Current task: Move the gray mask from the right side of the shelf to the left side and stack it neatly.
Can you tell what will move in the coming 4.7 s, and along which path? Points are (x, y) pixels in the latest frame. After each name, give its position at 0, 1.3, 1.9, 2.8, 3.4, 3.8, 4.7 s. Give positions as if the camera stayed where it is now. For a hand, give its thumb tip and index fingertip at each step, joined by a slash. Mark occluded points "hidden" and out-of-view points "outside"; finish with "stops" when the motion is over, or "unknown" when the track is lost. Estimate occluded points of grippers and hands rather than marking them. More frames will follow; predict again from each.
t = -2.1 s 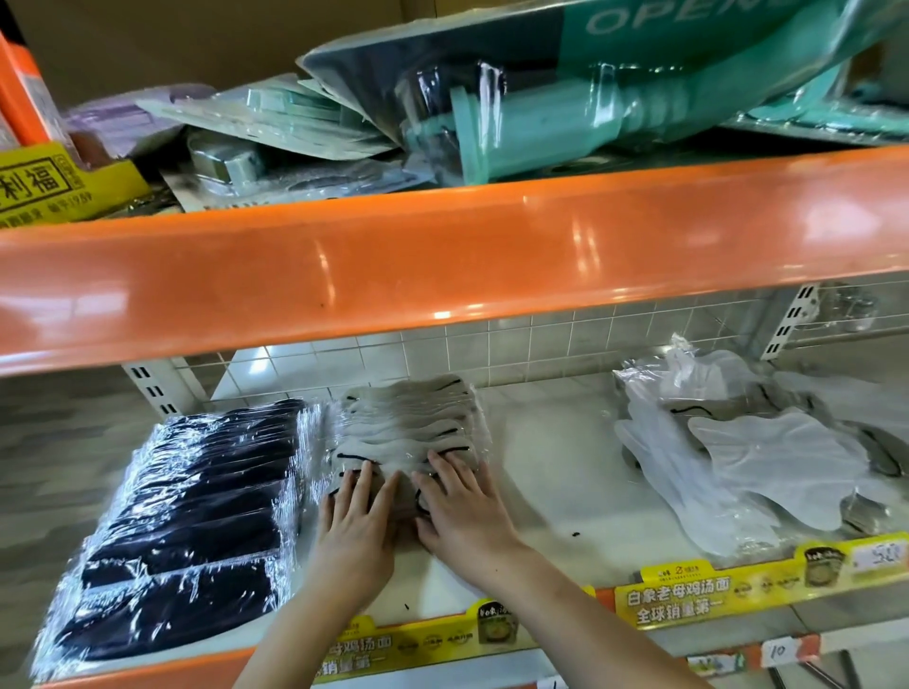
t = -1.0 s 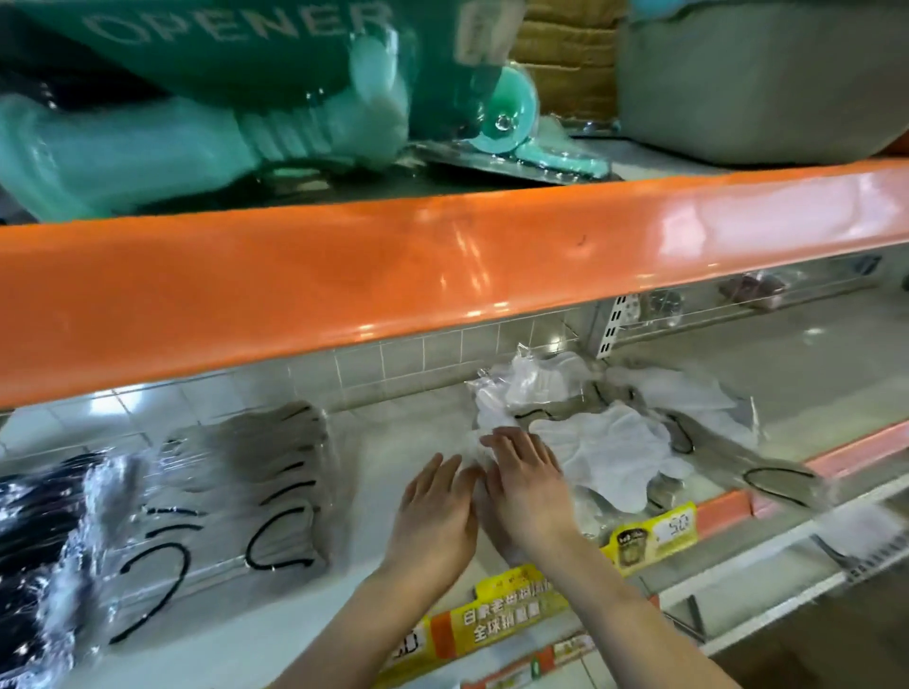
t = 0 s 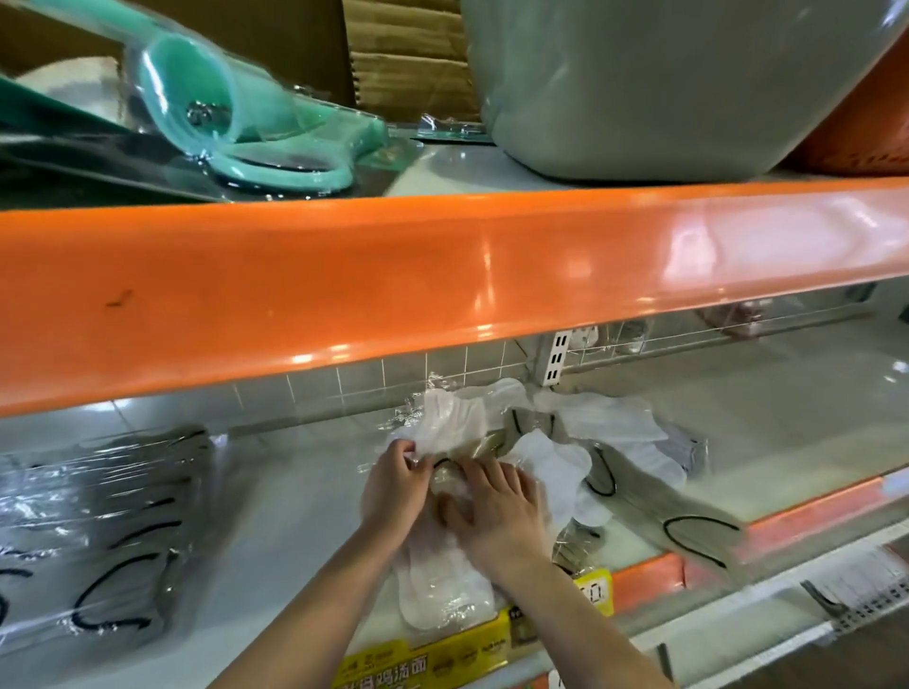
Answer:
gray mask in clear wrapper: (457, 475) (366, 436) (330, 434) (284, 515) (186, 595) (154, 577) (52, 648)
left hand: (430, 452)/(420, 449) (342, 421)/(327, 392) (300, 489)/(290, 504) (222, 541)/(226, 533) (114, 584)/(125, 572) (141, 611)/(125, 571) outside/(32, 679)
right hand: (449, 496)/(457, 450) (389, 417)/(395, 420) (371, 435)/(357, 444) (358, 502)/(336, 464) (274, 579)/(231, 550) (209, 560)/(178, 547) outside/(105, 668)

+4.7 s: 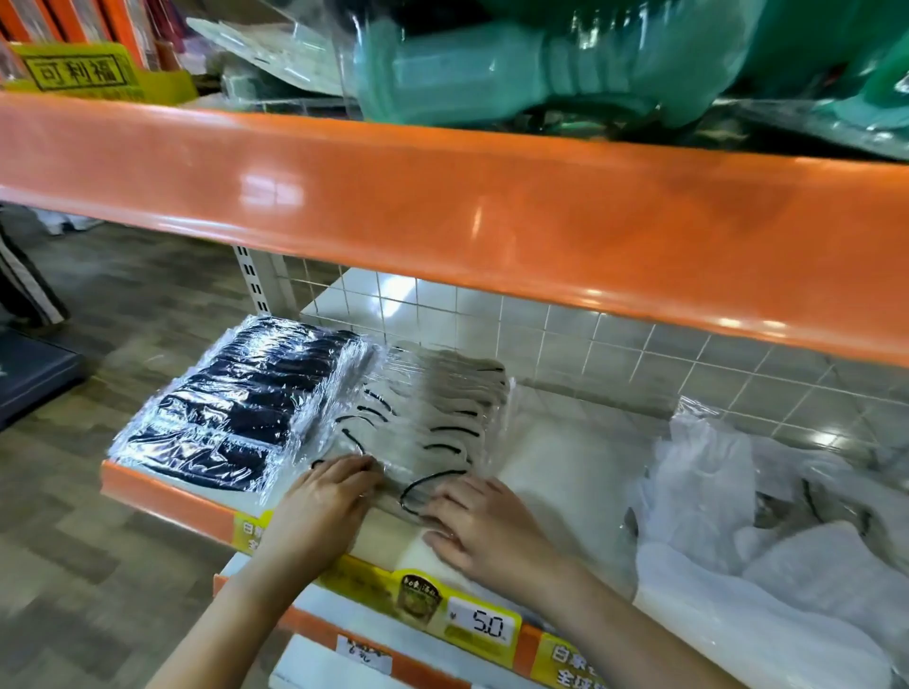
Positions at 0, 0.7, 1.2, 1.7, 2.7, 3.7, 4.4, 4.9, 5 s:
gray mask in clear wrapper: (393, 479) (400, 457) (409, 456) stops
gray mask in clear wrapper: hidden hidden (838, 524) (838, 524) (838, 524) outside (804, 564) (738, 568) (698, 548)
bunch of wrapped white masks: (753, 568) (753, 568) (753, 568) (753, 568) (754, 539) (745, 542) stops
left hand: (371, 497)/(378, 491) (399, 493)/(402, 471) (618, 560)/(631, 547) outside/(780, 649) (751, 527)/(728, 521) outside (842, 562)/(843, 563) (772, 558)/(732, 486) (763, 587)/(750, 514)
right hand: (425, 532)/(421, 514) (441, 501)/(443, 489) (661, 525)/(651, 510) outside/(874, 626) (829, 643)/(839, 566) outside outside (796, 586)/(802, 587) (762, 575)/(765, 569)

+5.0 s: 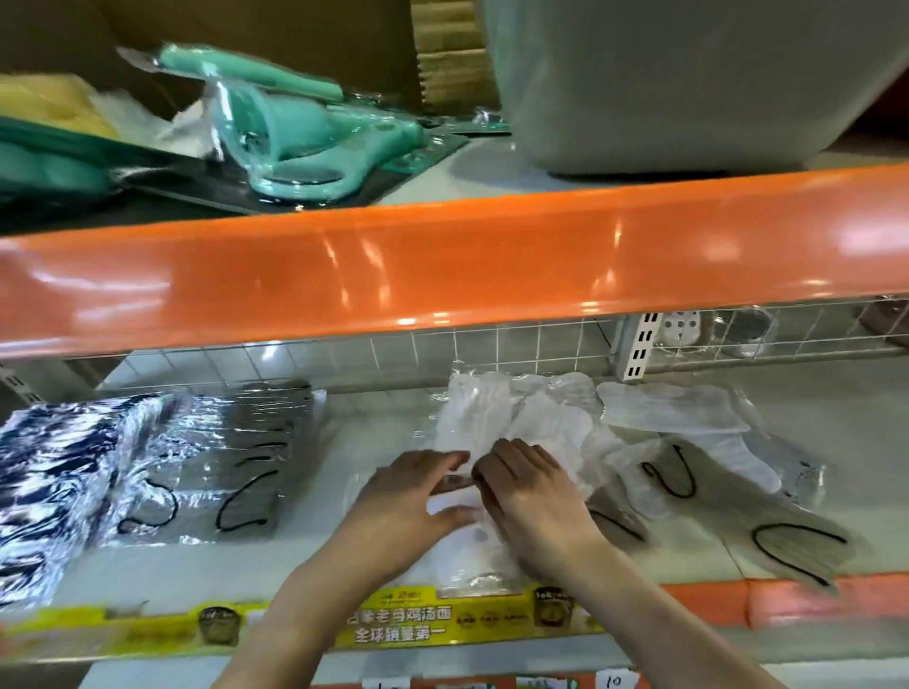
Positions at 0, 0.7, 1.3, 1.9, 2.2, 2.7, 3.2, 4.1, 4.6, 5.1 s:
gray mask in clear wrapper: (457, 483) (227, 502) (209, 517) (209, 503) (199, 505) stops
gray mask in clear wrapper: (614, 519) (614, 519) (614, 519) (614, 519) (614, 519) (614, 519) (614, 519) (614, 519) (594, 493) (608, 469)
bunch of wrapped white masks: (490, 448) (490, 448) (490, 448) (490, 448) (490, 448) (490, 448) (490, 448) (495, 467) stops
left hand: (475, 496)/(468, 443) (167, 515)/(206, 501) (168, 558)/(188, 538) (182, 538)/(191, 515) (239, 532)/(259, 503) (418, 526)/(433, 502) (578, 535)/(578, 498) (597, 546)/(570, 522) (604, 520)/(586, 513) (599, 481)/(580, 469)
right hand: (491, 486)/(487, 481) (284, 533)/(243, 498) (232, 563)/(213, 534) (209, 538)/(216, 521) (264, 519)/(264, 501) (461, 502)/(452, 485) (602, 502)/(600, 495) (599, 545)/(609, 512) (610, 533)/(609, 503) (627, 460)/(638, 465)

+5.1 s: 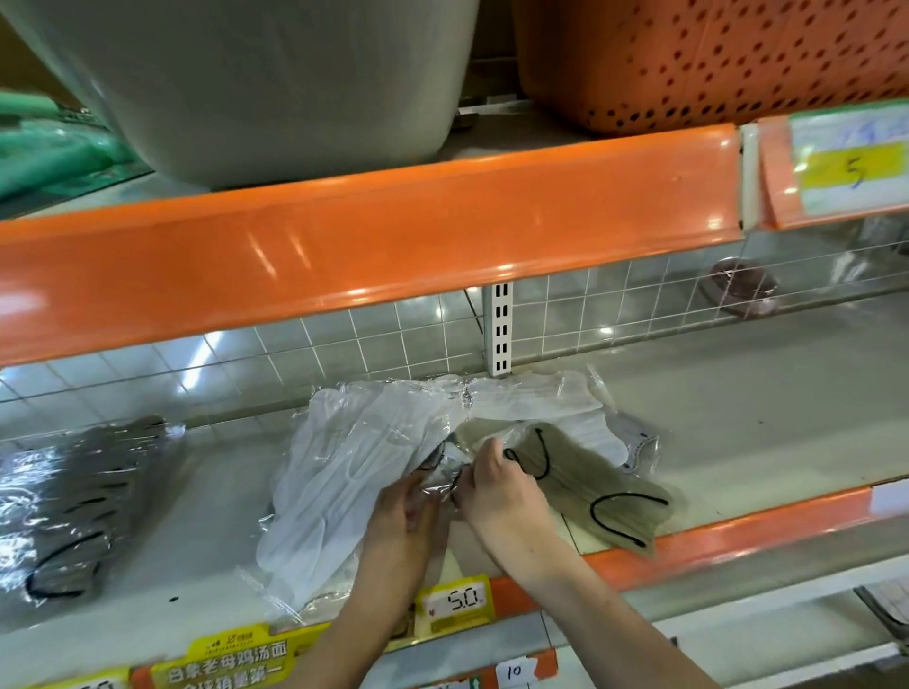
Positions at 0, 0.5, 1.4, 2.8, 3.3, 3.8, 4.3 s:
gray mask in clear wrapper: (449, 469) (468, 482) (293, 527) outside (24, 599) (24, 601) (4, 602)
left hand: (441, 483)/(433, 472) (469, 506)/(482, 465) (242, 527)/(260, 514) outside outside outside (126, 575)/(157, 539)
right hand: (470, 457)/(481, 460) (473, 447)/(480, 441) (353, 522)/(327, 496) (49, 596)/(13, 582) outside/(13, 603) (18, 600)/(34, 589) (179, 539)/(183, 530)

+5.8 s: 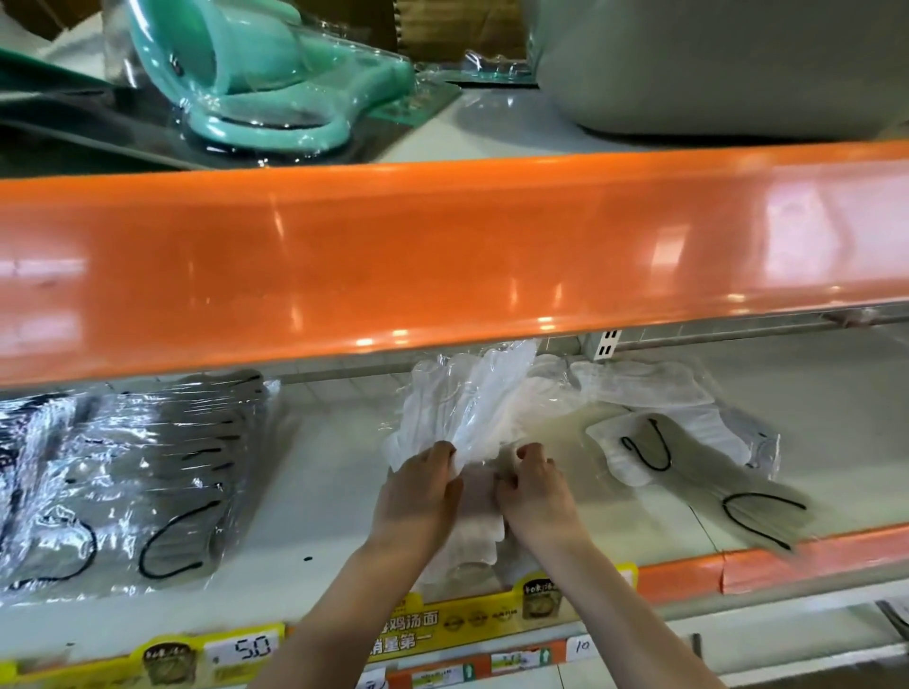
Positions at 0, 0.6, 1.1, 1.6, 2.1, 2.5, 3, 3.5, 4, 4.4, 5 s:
gray mask in clear wrapper: hidden (529, 487) (579, 466) (584, 453) (616, 433) (672, 420) (568, 451) (504, 462) (301, 489) (108, 534) (123, 537)
bunch of wrapped white masks: (469, 426) (462, 424) (483, 441) stops
left hand: (458, 458)/(453, 448) (478, 467)/(456, 453) (571, 490)/(542, 444) (581, 514)/(553, 497) (603, 504)/(577, 480) (667, 501)/(629, 420) (510, 460)/(521, 417) (503, 481)/(471, 444) (247, 503)/(265, 487) (45, 547)/(73, 524) (112, 592)/(108, 570)
right hand: (508, 470)/(520, 454) (543, 447)/(544, 471) (595, 459)/(592, 447) (590, 438)/(597, 451) (625, 413)/(627, 423) (670, 437)/(683, 430) (610, 481)/(610, 418) (548, 483)/(527, 448) (376, 514)/(338, 481) (189, 558)/(150, 530) (162, 589)/(162, 546)

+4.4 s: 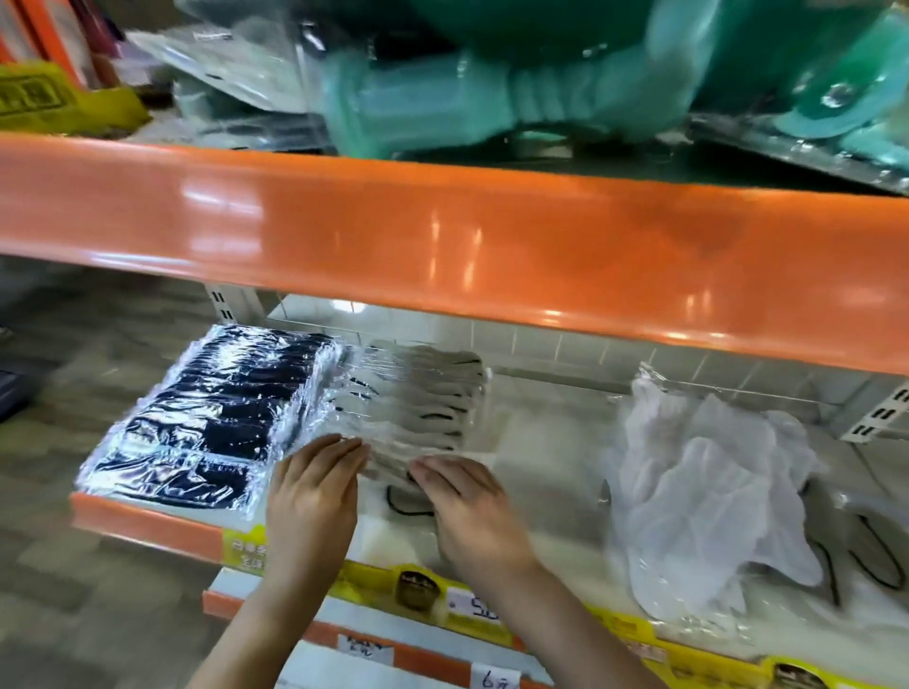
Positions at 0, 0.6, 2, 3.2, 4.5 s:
gray mask in clear wrapper: (878, 554) (878, 554) (878, 554) outside (606, 482)
left hand: (348, 459)/(359, 447) (364, 511)/(349, 490) (750, 628)/(739, 540) (855, 607)/(783, 524) (613, 513)/(609, 476)
right hand: (439, 507)/(412, 472) (398, 524)/(397, 486) (834, 567)/(835, 570) outside (655, 530)/(633, 487)

